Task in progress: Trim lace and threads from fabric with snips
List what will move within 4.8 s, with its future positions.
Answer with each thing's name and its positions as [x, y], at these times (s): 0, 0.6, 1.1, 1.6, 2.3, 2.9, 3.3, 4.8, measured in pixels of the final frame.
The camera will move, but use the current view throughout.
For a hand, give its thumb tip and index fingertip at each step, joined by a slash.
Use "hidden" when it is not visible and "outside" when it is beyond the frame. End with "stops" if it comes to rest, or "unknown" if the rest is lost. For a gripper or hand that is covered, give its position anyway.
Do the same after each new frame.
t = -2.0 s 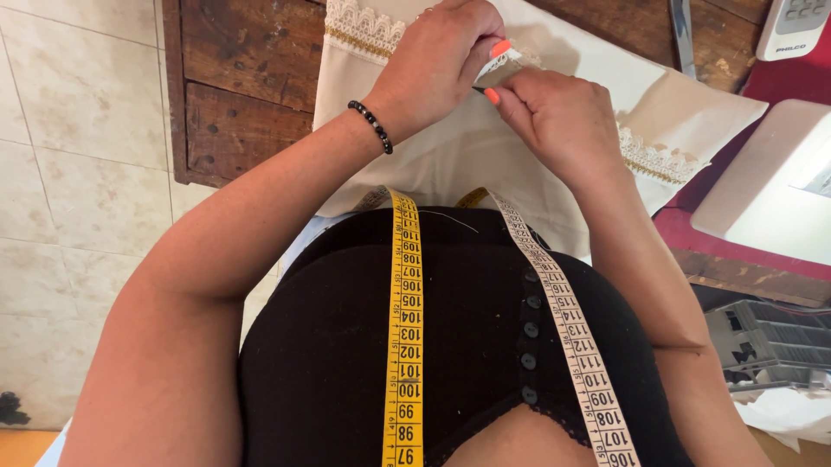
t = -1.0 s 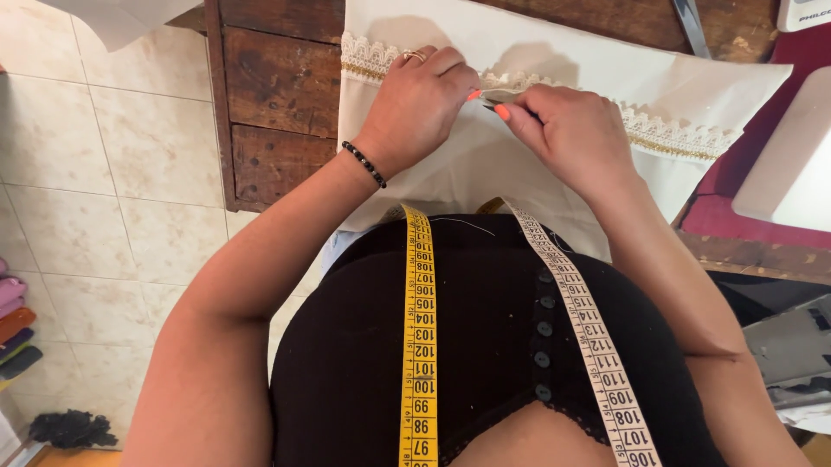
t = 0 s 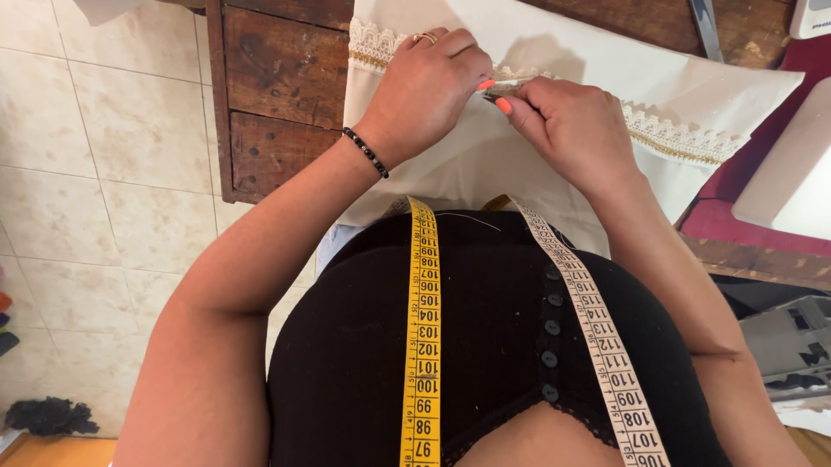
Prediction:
dark blue thread snips: [512, 102] [509, 100] [508, 99] [508, 101] [504, 98] [502, 99] [502, 98] [546, 107]
left hand: [472, 74]/[472, 85] [487, 73]/[476, 81] [484, 72]/[477, 79] [481, 68]/[480, 73] [479, 62]/[478, 67] [476, 60]/[479, 66] [477, 61]/[480, 68] [437, 110]/[468, 92]
right hand: [505, 103]/[519, 113] [501, 100]/[520, 115] [500, 100]/[517, 111] [503, 101]/[518, 111] [499, 99]/[513, 107] [497, 97]/[515, 108] [497, 99]/[520, 108] [525, 97]/[537, 99]

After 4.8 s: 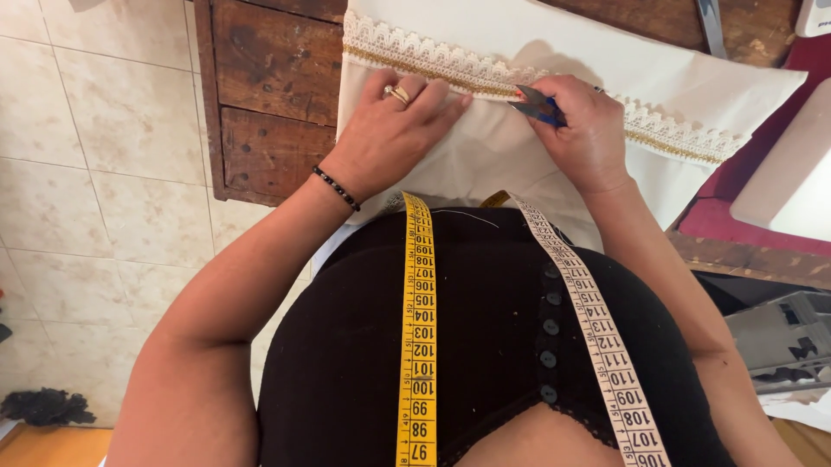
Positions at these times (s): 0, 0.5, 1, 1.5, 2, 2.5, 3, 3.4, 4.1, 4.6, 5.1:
cream fabric with lace and gold trim: [532, 130] [532, 124] [524, 129] [520, 128] [518, 131] [517, 131] [518, 131] [518, 131] [519, 131] [518, 133] [512, 145]
dark blue thread snips: [541, 108] [555, 79] [545, 82] [490, 103] [489, 99] [486, 97] [487, 98] [486, 96] [482, 95] [485, 95] [483, 105]
left hand: [433, 111]/[464, 93] [479, 90]/[457, 75] [455, 66]/[456, 82] [464, 66]/[456, 79] [467, 67]/[459, 78] [468, 64]/[458, 76] [466, 59]/[458, 73] [463, 58]/[458, 76] [470, 55]/[459, 71] [469, 56]/[455, 71] [474, 68]/[461, 80]
right hand: [520, 98]/[533, 100] [539, 82]/[544, 66] [517, 90]/[532, 77] [477, 107]/[497, 115] [480, 102]/[487, 102] [479, 99]/[488, 102] [480, 100]/[492, 105] [477, 96]/[488, 104] [474, 99]/[483, 101] [478, 98]/[489, 102] [475, 108]/[486, 114]

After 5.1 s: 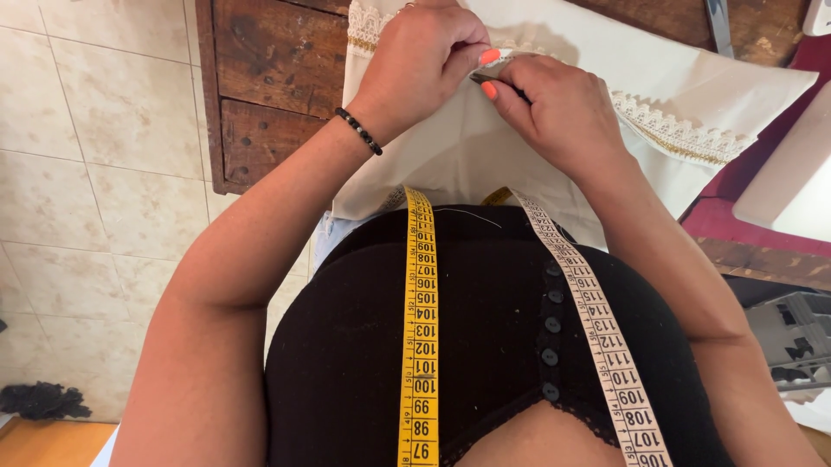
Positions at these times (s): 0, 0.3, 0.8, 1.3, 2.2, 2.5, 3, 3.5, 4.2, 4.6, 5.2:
cream fabric with lace and gold trim: [535, 125] [537, 124] [534, 132] [524, 134] [531, 71] [529, 59] [532, 58] [558, 56] [550, 81] [520, 78] [503, 67]
dark blue thread snips: [501, 84] [519, 93] [504, 85] [532, 80] [693, 3] [690, 22] [576, 73] [685, 24] [482, 56] [462, 91] [459, 96]
left hand: [486, 46]/[474, 61] [475, 39]/[473, 52] [400, 103]/[367, 67] [385, 93]/[351, 69] [373, 86]/[338, 32] [413, 55]/[415, 54] [467, 140]/[470, 54] [407, 112]/[388, 61] [456, 72]/[445, 55] [425, 44]/[407, 60] outside
right hand: [492, 89]/[506, 94] [495, 102]/[521, 99] [507, 86]/[495, 58] [534, 93]/[523, 56] [672, 27]/outside [692, 34]/outside [574, 81]/[560, 15] [680, 14]/outside [474, 61]/[476, 41] [456, 110]/[449, 81] [438, 120]/[446, 84]

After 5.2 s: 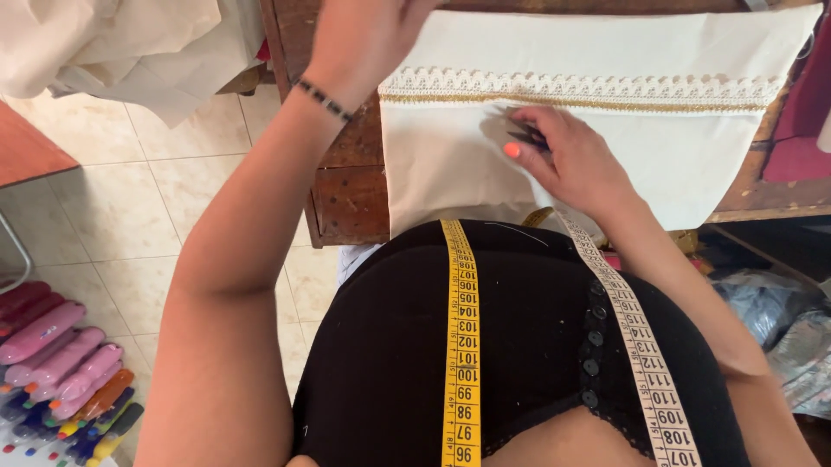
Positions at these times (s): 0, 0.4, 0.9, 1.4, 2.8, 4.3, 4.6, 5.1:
cream fabric with lace and gold trim: [578, 119] [577, 107] [554, 112] [559, 105] [561, 109] [583, 89] stops
dark blue thread snips: [530, 134] [548, 137] [586, 150] [740, 139] [697, 133] [740, 62] [719, 34] [727, 60]
left hand: outside/[421, 5] [380, 96]/[388, 74] [406, 97]/[410, 71] [402, 96]/[416, 70] [614, 94]/[644, 72] outside outside/[694, 1] outside/[671, 15]
right hand: [508, 149]/[516, 120] [533, 144]/[532, 102] [575, 150]/[603, 102] [728, 135]/[792, 96] [688, 124]/[707, 94] [729, 70]/[739, 48] [717, 48]/[737, 27] [712, 68]/[732, 45]

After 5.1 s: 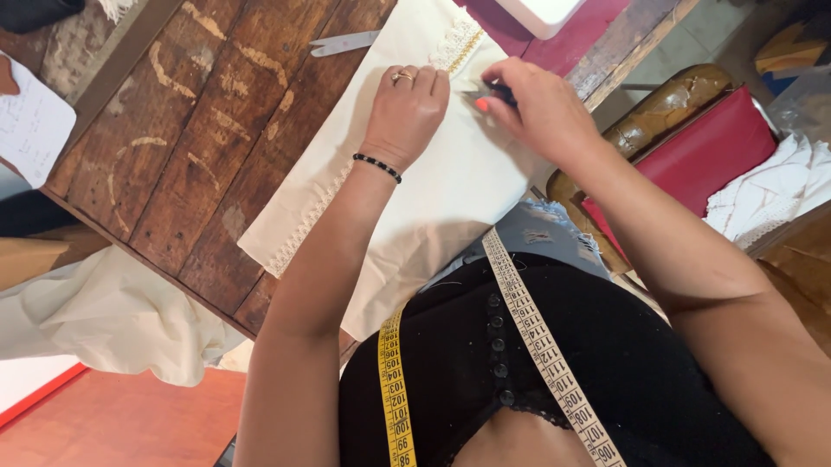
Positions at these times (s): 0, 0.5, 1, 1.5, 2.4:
dark blue thread snips: [492, 92] [475, 94] stops
left hand: [429, 72]/[432, 90] [438, 84]/[439, 91] stops
right hand: [483, 104]/[489, 81] [465, 103]/[475, 93] [464, 98]/[474, 91] [462, 100]/[477, 91] [466, 99]/[487, 95]

